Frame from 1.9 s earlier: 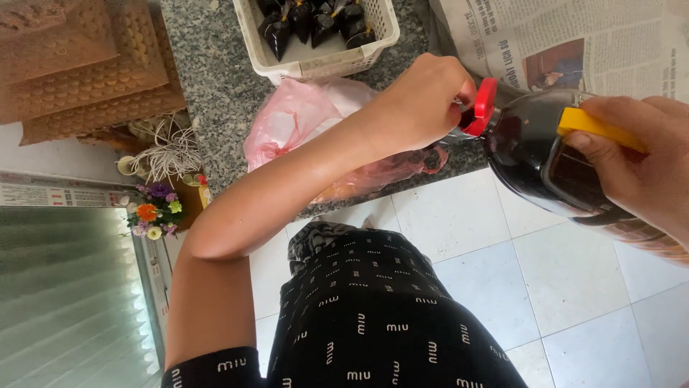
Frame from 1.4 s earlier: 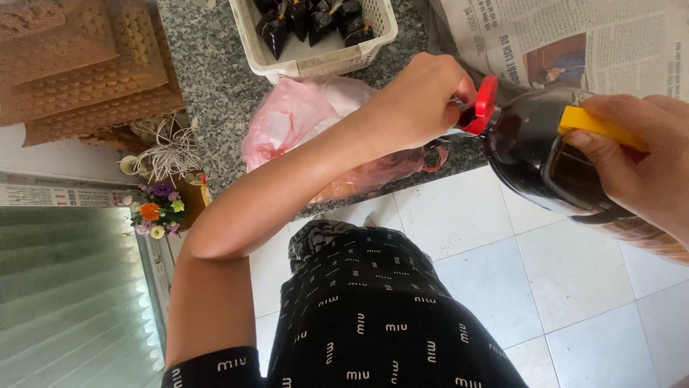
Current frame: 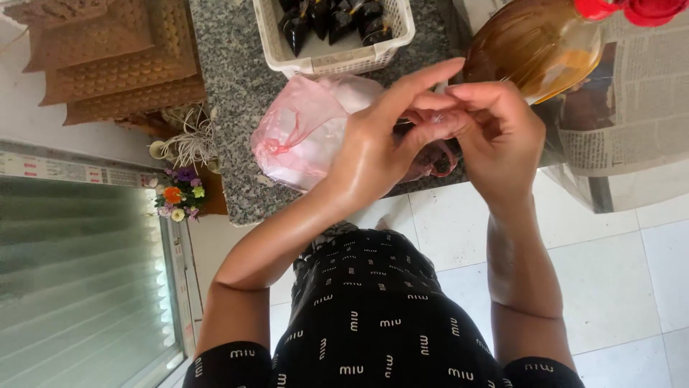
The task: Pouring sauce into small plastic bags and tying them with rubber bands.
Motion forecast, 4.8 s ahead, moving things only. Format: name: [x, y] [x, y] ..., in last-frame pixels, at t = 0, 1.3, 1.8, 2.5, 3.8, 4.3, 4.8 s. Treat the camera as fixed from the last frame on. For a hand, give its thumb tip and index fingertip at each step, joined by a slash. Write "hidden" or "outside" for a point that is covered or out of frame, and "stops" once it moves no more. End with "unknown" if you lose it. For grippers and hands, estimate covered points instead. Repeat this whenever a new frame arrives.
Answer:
small clear plastic sauce bag: [415, 124] [333, 184] [398, 184] [403, 161] [407, 163] [443, 179] [490, 190]
yellow rubber band: hidden hidden hidden hidden [459, 161] [468, 167] [445, 191]
left hand: [443, 127]/[446, 71] [330, 184]/[328, 174] [390, 207]/[391, 196] [413, 144]/[408, 137] [410, 159]/[423, 140] [428, 175]/[430, 164] [468, 175]/[464, 171]
right hand: [448, 109]/[459, 97] [352, 177]/[352, 165] [393, 177]/[395, 171] [395, 162]/[403, 163] [511, 189]/[505, 190] [448, 187]/[440, 195] [423, 214]/[415, 224]

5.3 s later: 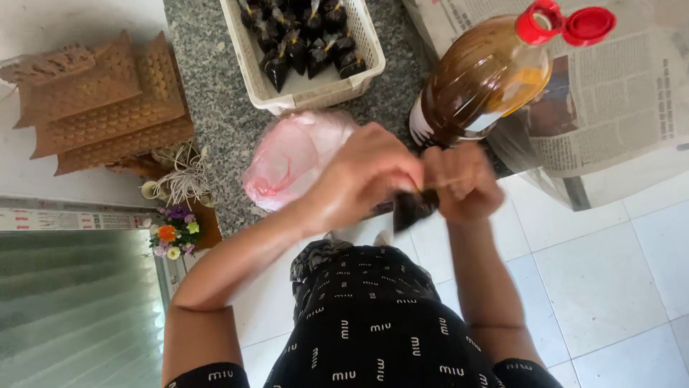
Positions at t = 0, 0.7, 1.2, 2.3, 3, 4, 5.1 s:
pink plastic bag of supplies: [312, 160] [312, 160] [312, 160] [325, 164] [321, 167] [337, 165] [337, 165]
small clear plastic sauce bag: [411, 207] [392, 169] [426, 178] [327, 71] hidden hidden hidden
small clear plastic sauce bag: hidden hidden hidden hidden hidden [363, 203] [398, 198]
yellow rubber band: [444, 183] [409, 171] [426, 182] hidden hidden hidden hidden
left hand: [417, 189]/[414, 184] [391, 146]/[396, 143] [403, 155]/[407, 155] [323, 71]/[328, 70] [336, 184]/[332, 163] [354, 195]/[345, 170] [310, 185]/[297, 170]
right hand: [483, 173]/[472, 187] [410, 192]/[415, 190] [424, 198]/[432, 197] [334, 202]/[328, 199] [318, 176]/[320, 140] [377, 192]/[377, 163] [405, 223]/[417, 208]

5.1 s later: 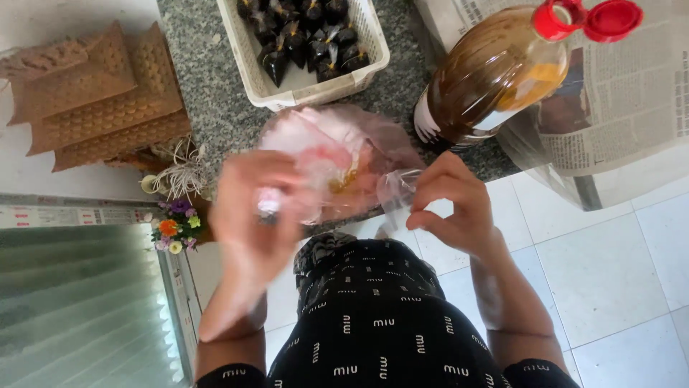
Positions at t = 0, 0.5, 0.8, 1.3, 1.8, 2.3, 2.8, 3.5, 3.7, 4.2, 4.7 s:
large sauce bottle with red cap: [493, 78] [493, 78] [491, 77] [512, 136] [557, 147] [568, 147] [569, 148] [556, 146] [530, 113] [496, 81] [496, 81]
small clear plastic sauce bag: [398, 194] [402, 195] [404, 128] [411, 100] [435, 114] [440, 122] [441, 121] [443, 110] [427, 93] [432, 102] [435, 121]
left hand: [306, 183]/[291, 168] [389, 194]/[407, 183] [364, 128]/[393, 108] [393, 87]/[412, 74] [423, 98]/[451, 91] [436, 102]/[458, 96] [435, 103]/[461, 91] [431, 93]/[457, 81] [417, 80]/[447, 65] [416, 94]/[446, 75] [439, 109]/[450, 79]
right hand: [406, 220]/[418, 204] [394, 217]/[412, 206] [543, 86]/[554, 61] [535, 107]/[555, 91] [546, 131]/[560, 91] [550, 124]/[563, 92] [551, 126]/[563, 95] [560, 122]/[579, 89] [600, 90]/[601, 87] [466, 113]/[485, 90] [447, 114]/[461, 84]

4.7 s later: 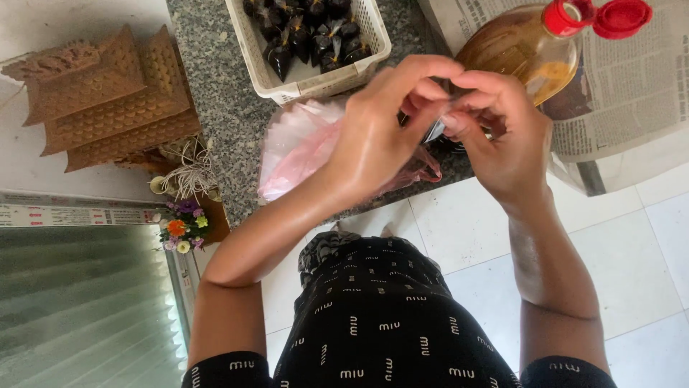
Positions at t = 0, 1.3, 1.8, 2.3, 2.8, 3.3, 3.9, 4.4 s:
pink plastic bag of supplies: [328, 153] [309, 153] [317, 151] [321, 155] stops
small clear plastic sauce bag: [436, 119] [304, 186] [319, 200] [344, 196] [342, 185] [350, 191] [382, 198] [383, 161]
yellow rubber band: hidden hidden hidden hidden hidden [353, 165] [377, 161] [401, 156]
left hand: [441, 106]/[451, 76] [304, 187]/[296, 180] [331, 205]/[325, 194] [349, 193]/[344, 185] [340, 191]/[339, 183] [351, 194]/[350, 186] [382, 201]/[380, 195] [387, 162]/[384, 155]
right hand: [448, 111]/[462, 80] [368, 127]/[363, 113] [368, 151]/[369, 143] [363, 158]/[367, 150] [370, 165]/[373, 156] [356, 169]/[361, 154] [379, 173]/[384, 167] [444, 167]/[431, 165]

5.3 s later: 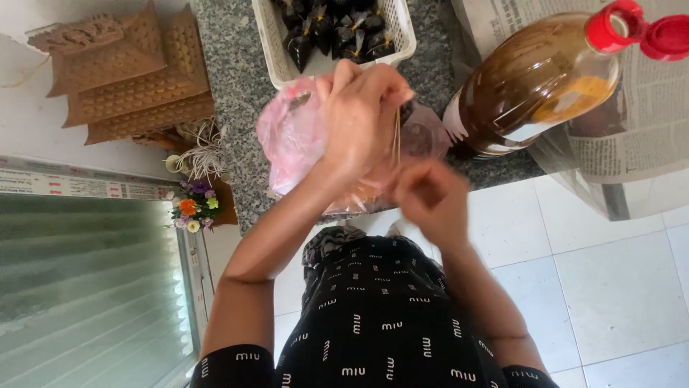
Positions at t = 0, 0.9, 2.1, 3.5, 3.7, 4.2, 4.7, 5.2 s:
pink plastic bag of supplies: [344, 149] [344, 149] [344, 149] [344, 149] [344, 149] [344, 149] [354, 166] [328, 153]
small clear plastic sauce bag: [403, 112] [478, 235] [422, 183] [450, 175] [417, 133] [344, 65] hidden hidden
yellow rubber band: [396, 140] hidden [446, 169] [444, 171] [426, 127] hidden hidden hidden
left hand: [403, 94]/[403, 94] [458, 203]/[449, 203] [421, 167]/[418, 162] [411, 156]/[419, 159] [390, 116]/[393, 113] [338, 70]/[331, 54] [393, 85]/[391, 53] [311, 149]/[294, 114]
right hand: [400, 194]/[403, 189] [436, 179]/[427, 174] [493, 166]/[481, 173] [447, 179]/[466, 166] [451, 166]/[457, 160] [409, 184]/[413, 177] [345, 152]/[346, 137] [348, 150]/[344, 131]

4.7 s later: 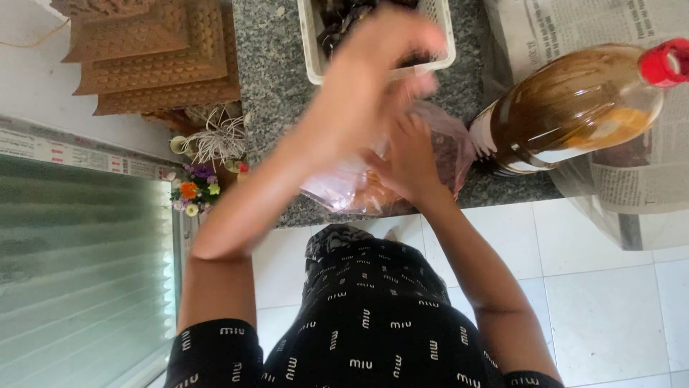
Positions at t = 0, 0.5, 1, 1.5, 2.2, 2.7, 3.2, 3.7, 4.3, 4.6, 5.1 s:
pink plastic bag of supplies: [382, 162] [356, 146] [359, 144] [357, 143] [366, 150] [355, 152] [351, 148] stops
small clear plastic sauce bag: hidden hidden hidden hidden hidden hidden [338, 161] [364, 154] [406, 192] [401, 216] [433, 228]
left hand: [430, 85]/[435, 52] [330, 139]/[318, 102] [290, 85]/[308, 94] [298, 103]/[299, 77] [338, 216]/[347, 200] [307, 158]/[278, 118] [325, 161]/[324, 146] [342, 158]/[299, 114] [403, 181]/[400, 158] [406, 182]/[411, 175] [428, 206]/[424, 202]
right hand: [365, 147]/[368, 132] [369, 145]/[367, 125] [400, 109]/[400, 105] [401, 148]/[393, 133] [421, 208]/[421, 191] [425, 191]/[419, 181] [341, 160]/[350, 152] [379, 159]/[387, 149] [425, 179]/[426, 170] [414, 190]/[412, 188] [444, 198]/[448, 203]

